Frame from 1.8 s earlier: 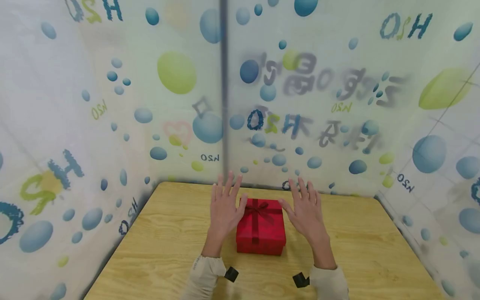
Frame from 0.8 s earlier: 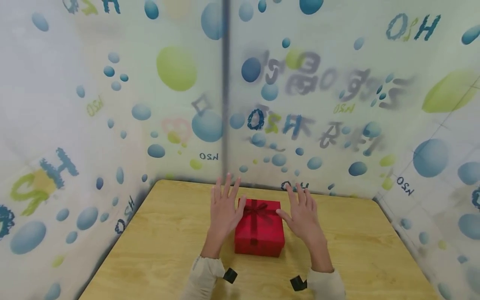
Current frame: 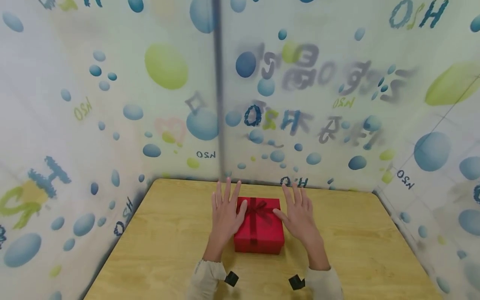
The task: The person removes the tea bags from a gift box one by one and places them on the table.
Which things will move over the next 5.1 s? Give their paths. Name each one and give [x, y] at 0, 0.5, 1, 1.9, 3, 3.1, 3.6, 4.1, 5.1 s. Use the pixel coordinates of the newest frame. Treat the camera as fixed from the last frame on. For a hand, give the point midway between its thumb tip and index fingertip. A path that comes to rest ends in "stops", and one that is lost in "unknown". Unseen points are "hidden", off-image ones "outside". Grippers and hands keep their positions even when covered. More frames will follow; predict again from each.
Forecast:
red gift box lid with ribbon bow: [259, 218] [259, 218] [259, 219] [260, 218] [259, 217] [259, 217] [259, 216] [258, 212] [240, 207]
left hand: [238, 193] [238, 199] [236, 204] [235, 204] [233, 203] [232, 204] [232, 205] [231, 202] [214, 198]
right hand: [276, 198] [275, 206] [270, 203] [274, 201] [276, 200] [277, 201] [280, 203] [279, 199] [257, 204]

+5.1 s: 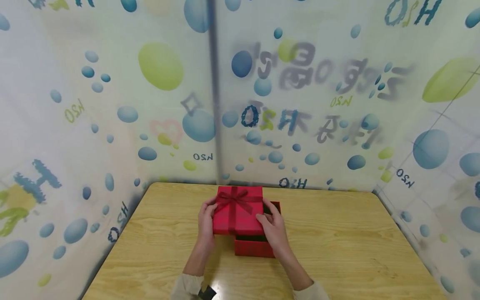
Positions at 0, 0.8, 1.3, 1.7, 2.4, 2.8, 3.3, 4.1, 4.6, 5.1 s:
red gift box lid with ribbon bow: [239, 209] [228, 210] [212, 211] [206, 215] [203, 219] [202, 224] stops
left hand: [212, 201] [203, 203] [184, 206] [177, 206] [176, 219] [177, 222] [176, 226] [221, 213] [240, 208] [239, 209]
right hand: [256, 206] [243, 213] [223, 218] [211, 227] [214, 231] [214, 237] [214, 236] [289, 211] [264, 209] [255, 221]

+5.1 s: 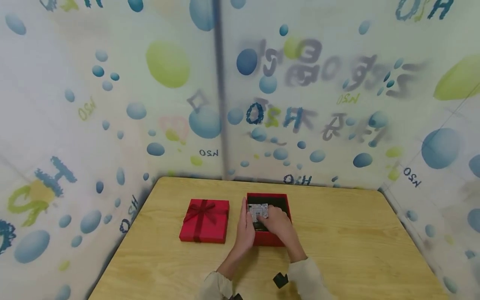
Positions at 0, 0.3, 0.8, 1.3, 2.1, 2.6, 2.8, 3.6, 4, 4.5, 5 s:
white and black tea bag: [258, 213] [258, 214] [258, 212] [258, 212] [257, 213] [252, 211] [251, 210] [255, 206] [257, 204] [271, 201] [285, 198]
right hand: [259, 216] [259, 216] [260, 214] [260, 211] [257, 211] [250, 210] [250, 210] [257, 201] [261, 198] [276, 195] [291, 194]

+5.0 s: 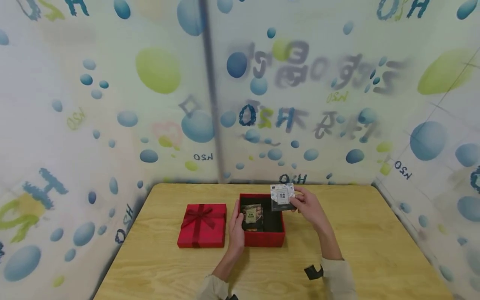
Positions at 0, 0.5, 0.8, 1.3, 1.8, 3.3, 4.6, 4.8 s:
white and black tea bag: [282, 197] [291, 197] [295, 197] [295, 202] [296, 205] stops
right hand: [287, 193] [295, 192] [298, 194] [298, 197] [300, 202] [302, 202] [253, 212] [250, 214]

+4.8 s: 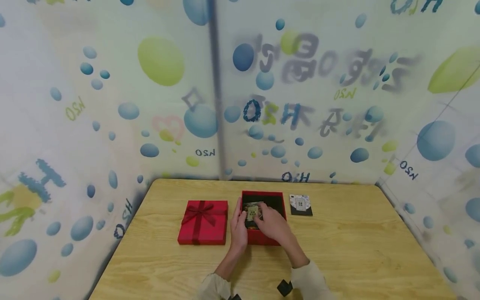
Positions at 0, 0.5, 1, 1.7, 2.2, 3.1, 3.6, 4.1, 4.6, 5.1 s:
brown tea bag with yellow label: [253, 214] [253, 212] [253, 213] [252, 215] [252, 214] [251, 214] [252, 212] [251, 208] [274, 194] [291, 191]
right hand: [252, 212] [251, 212] [253, 218] [253, 216] [251, 216] [252, 215] [254, 214] [254, 208] [277, 194] [297, 189]

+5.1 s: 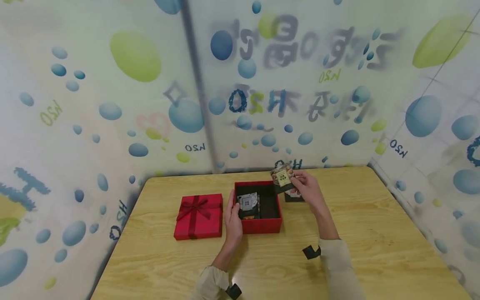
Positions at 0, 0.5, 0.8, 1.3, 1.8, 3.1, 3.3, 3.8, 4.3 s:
brown tea bag with yellow label: [283, 178] [295, 175] [300, 177] [316, 182] [317, 191] stops
right hand: [288, 176] [300, 175] [306, 176] [321, 183] [324, 193] [324, 194] [324, 194] [327, 194] [317, 187]

